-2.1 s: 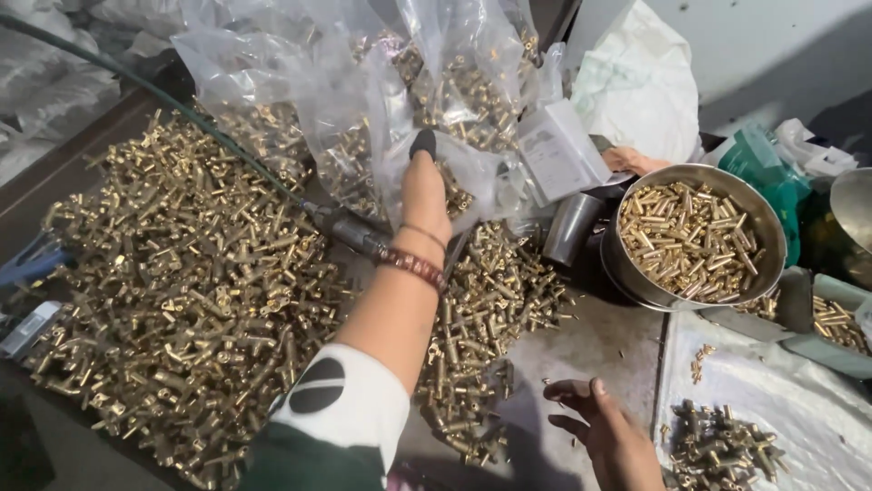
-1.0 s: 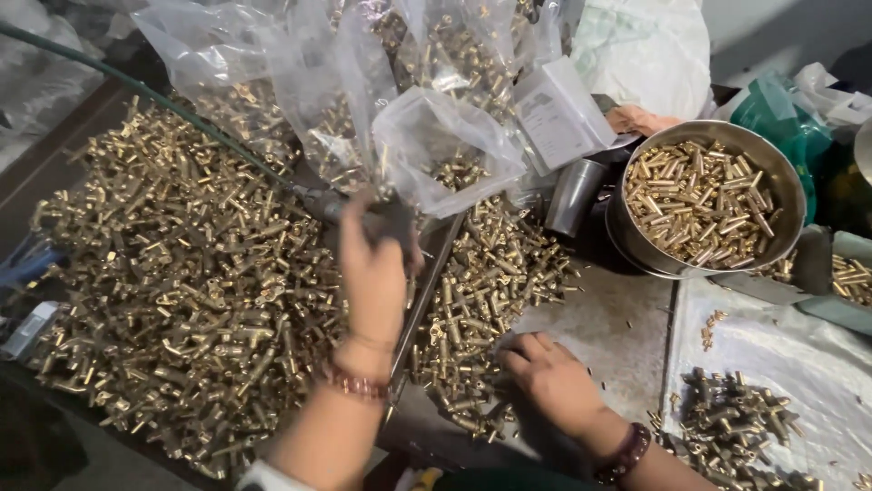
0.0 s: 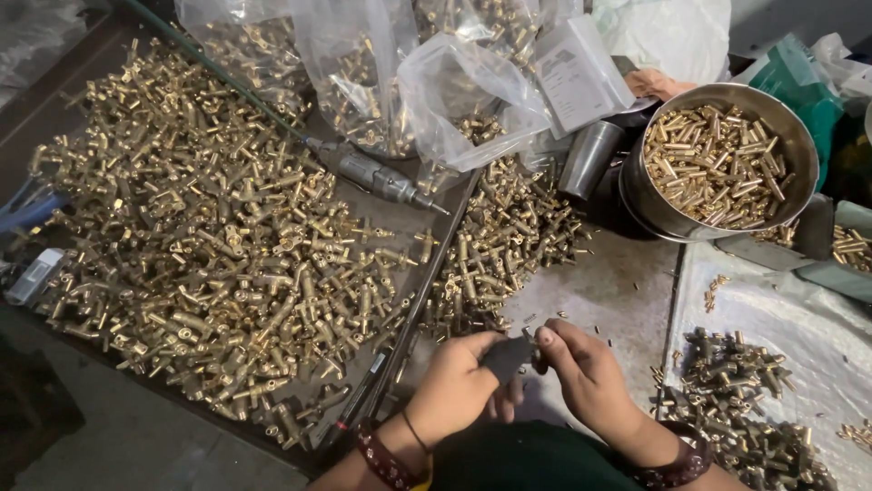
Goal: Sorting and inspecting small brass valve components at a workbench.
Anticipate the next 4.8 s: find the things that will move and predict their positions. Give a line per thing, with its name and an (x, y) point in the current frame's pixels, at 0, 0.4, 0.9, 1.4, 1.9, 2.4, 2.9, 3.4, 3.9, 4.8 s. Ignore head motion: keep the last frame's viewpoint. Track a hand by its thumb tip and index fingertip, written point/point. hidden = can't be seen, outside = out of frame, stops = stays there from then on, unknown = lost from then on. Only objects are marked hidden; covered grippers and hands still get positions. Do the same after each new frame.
handful of brass valves: hidden hidden (462, 358) (469, 381) (462, 354) (479, 372) (474, 373) (475, 366) (484, 377) (497, 364)
left hand: (514, 362)/(528, 357) (495, 353)/(520, 315) (448, 305)/(466, 305) (475, 333)/(497, 339) (501, 353)/(503, 327) (490, 336)/(507, 346) (489, 334)/(499, 309) (481, 319)/(487, 323) (500, 350)/(519, 326) (508, 329)/(524, 339)
right hand: (544, 336)/(539, 357) (540, 333)/(541, 350) (518, 379)/(508, 355) (510, 366)/(497, 329) (531, 334)/(524, 362) (527, 339)/(529, 346) (539, 316)/(533, 353) (526, 343)/(533, 338) (544, 327)/(539, 355) (532, 338)/(538, 331)

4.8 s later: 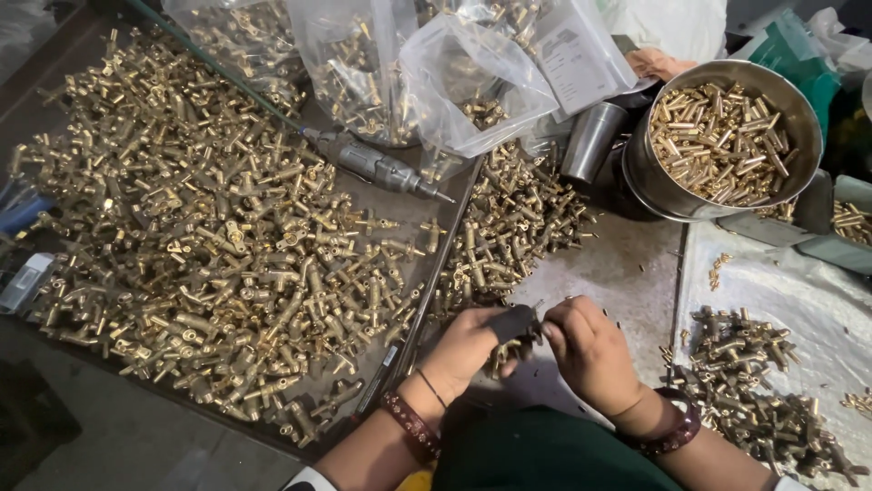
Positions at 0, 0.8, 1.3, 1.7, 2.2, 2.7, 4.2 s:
handful of brass valves: (508, 353) (484, 340) (499, 358) (504, 364) (503, 363) (503, 366) (494, 341)
brass valve body: hidden hidden (542, 310) (521, 318) (520, 313) (522, 318) hidden
left hand: (518, 318)/(534, 327) (473, 298)/(492, 297) (509, 314)/(512, 304) (520, 345)/(523, 315) (516, 327)/(526, 303) (516, 332)/(525, 313) (478, 292)/(504, 303)
right hand: (544, 326)/(550, 318) (536, 302)/(536, 306) (538, 314)/(547, 300) (535, 315)/(533, 304) (550, 308)/(538, 331) (547, 305)/(540, 334) (517, 344)/(513, 302)

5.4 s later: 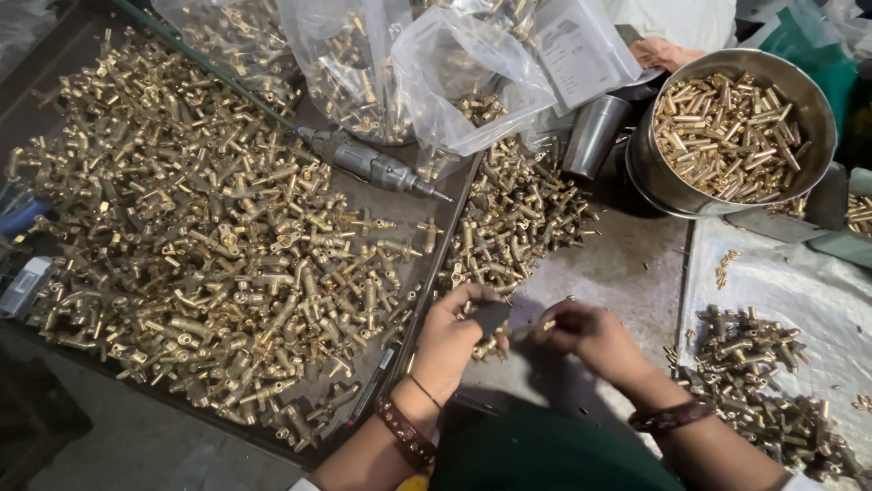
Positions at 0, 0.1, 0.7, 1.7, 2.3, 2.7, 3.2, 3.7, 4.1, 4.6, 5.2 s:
handful of brass valves: (486, 345) (496, 357) (503, 363) (505, 353) (490, 334) (510, 310) (582, 282) (487, 92) hidden hidden hidden
brass valve body: (534, 329) (548, 300) (534, 329) hidden hidden hidden hidden hidden hidden hidden hidden
left hand: (494, 311)/(495, 297) (506, 321)/(511, 303) (514, 328)/(524, 319) (500, 312)/(517, 295) (465, 291)/(497, 288) (464, 277)/(507, 269) (536, 243)/(550, 179) (456, 168)/(463, 158) (499, 327)/(511, 305) (491, 377)/(503, 359) (490, 353)/(504, 340)
right hand: (543, 338)/(540, 327) (568, 307)/(563, 308) (545, 326)/(545, 333) (527, 347)/(515, 315) (583, 302)/(544, 296) (609, 274)/(539, 282) (622, 246)/(579, 253) (531, 9)/(484, 35) (563, 220)/(554, 228) (526, 282)/(538, 273) (521, 383)/(516, 354)

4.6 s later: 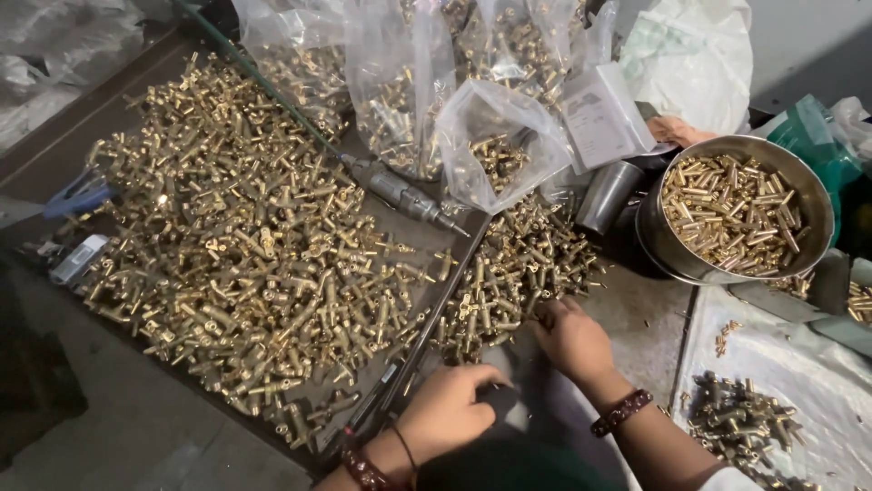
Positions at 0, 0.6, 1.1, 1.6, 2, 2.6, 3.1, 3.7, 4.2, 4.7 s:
brass valve body: hidden (512, 399) (517, 387) (423, 389) (440, 430) hidden hidden hidden hidden hidden
brass valve body: hidden hidden hidden (512, 360) (504, 373) (521, 387) hidden hidden hidden hidden
handful of brass valves: hidden hidden hidden hidden hidden hidden (486, 380) (501, 398) (497, 404) (491, 415)
left hand: (490, 407)/(504, 391) (492, 385)/(506, 375) (491, 397)/(508, 380) (410, 349)/(435, 370) (450, 367)/(475, 412) (491, 395)/(510, 389) (488, 343)/(505, 347) (517, 369)/(531, 348) (503, 374)/(522, 356) (516, 378)/(531, 369)
right hand: (533, 323)/(545, 316) (518, 418)/(517, 389) (530, 375)/(535, 406) (499, 366)/(501, 353) (522, 370)/(516, 364) (536, 383)/(544, 408) (556, 320)/(572, 309) (543, 376)/(540, 338) (554, 364)/(543, 384) (552, 362)/(547, 384)

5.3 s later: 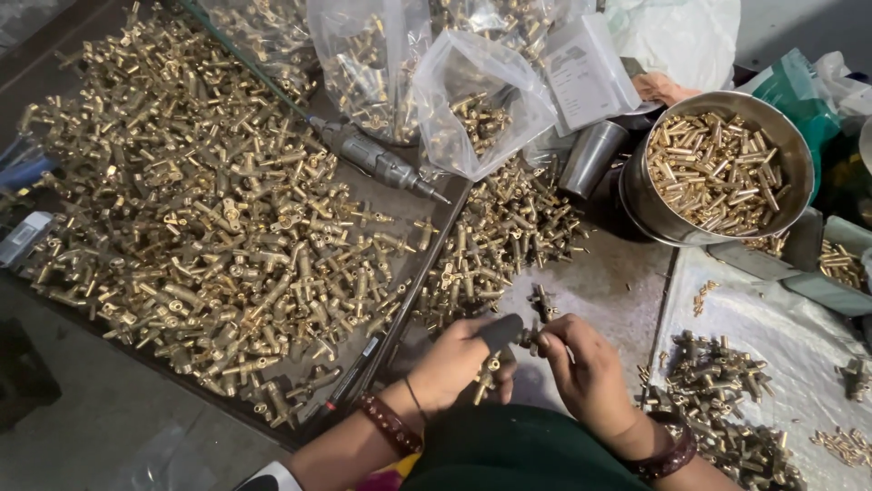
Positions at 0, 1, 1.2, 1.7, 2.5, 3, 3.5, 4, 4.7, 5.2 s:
brass valve body: (544, 303) (545, 290) (520, 301) (518, 320) (516, 322) (521, 320) (518, 315) hidden hidden hidden
handful of brass valves: (488, 375) (476, 354) (475, 356) (494, 361) (485, 358) (489, 359) (487, 355) (480, 329) (459, 343) (475, 367)
left hand: (507, 328)/(522, 337) (480, 320)/(488, 320) (474, 318)/(487, 312) (505, 327)/(518, 300) (489, 321)/(507, 318) (487, 328)/(506, 313) (485, 317)/(501, 300) (457, 302)/(482, 288) (453, 307)/(466, 299) (488, 324)/(506, 316)
right hand: (546, 337)/(547, 335) (531, 288)/(545, 267) (538, 293)/(540, 288) (537, 309)/(527, 338) (528, 321)/(536, 324) (547, 297)/(538, 339) (552, 299)/(530, 329) (548, 303)/(526, 330) (515, 296)/(513, 283) (531, 337)/(530, 324)

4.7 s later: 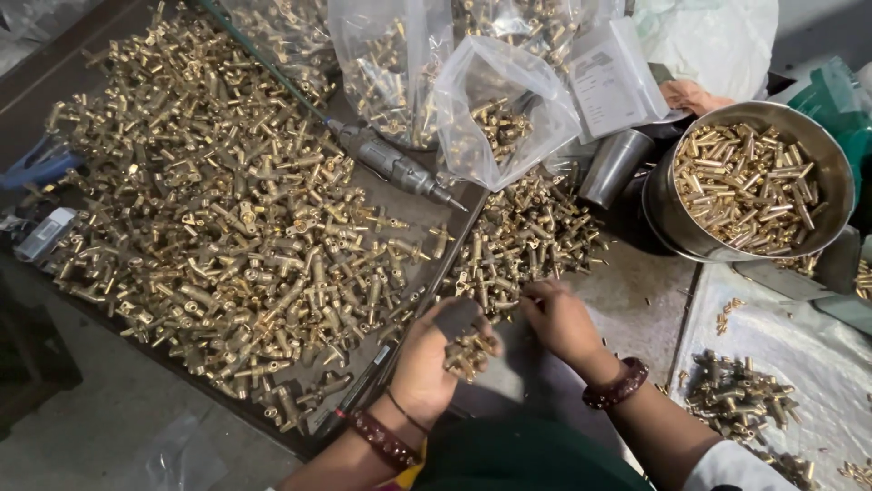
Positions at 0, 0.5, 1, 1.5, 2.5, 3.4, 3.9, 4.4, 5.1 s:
brass valve body: hidden (524, 335) (518, 341) (519, 354) hidden hidden hidden hidden hidden
handful of brass valves: (469, 352) (484, 376) (490, 391) (489, 385) (497, 363) (501, 370) (564, 380) (560, 124) hidden
left hand: (463, 315)/(477, 307) (498, 333)/(517, 325) (500, 357)/(516, 323) (495, 337)/(513, 346) (475, 333)/(491, 330) (492, 347)/(514, 330) (562, 371)/(587, 363) (484, 337)/(504, 321) (509, 348)/(517, 342)
right hand: (526, 304)/(525, 291) (542, 348)/(541, 335) (546, 335)/(541, 368) (533, 360)/(538, 357) (493, 397)/(504, 334) (526, 348)/(517, 332) (573, 329)/(546, 331) (613, 64)/(563, 81) (539, 275)/(548, 259)

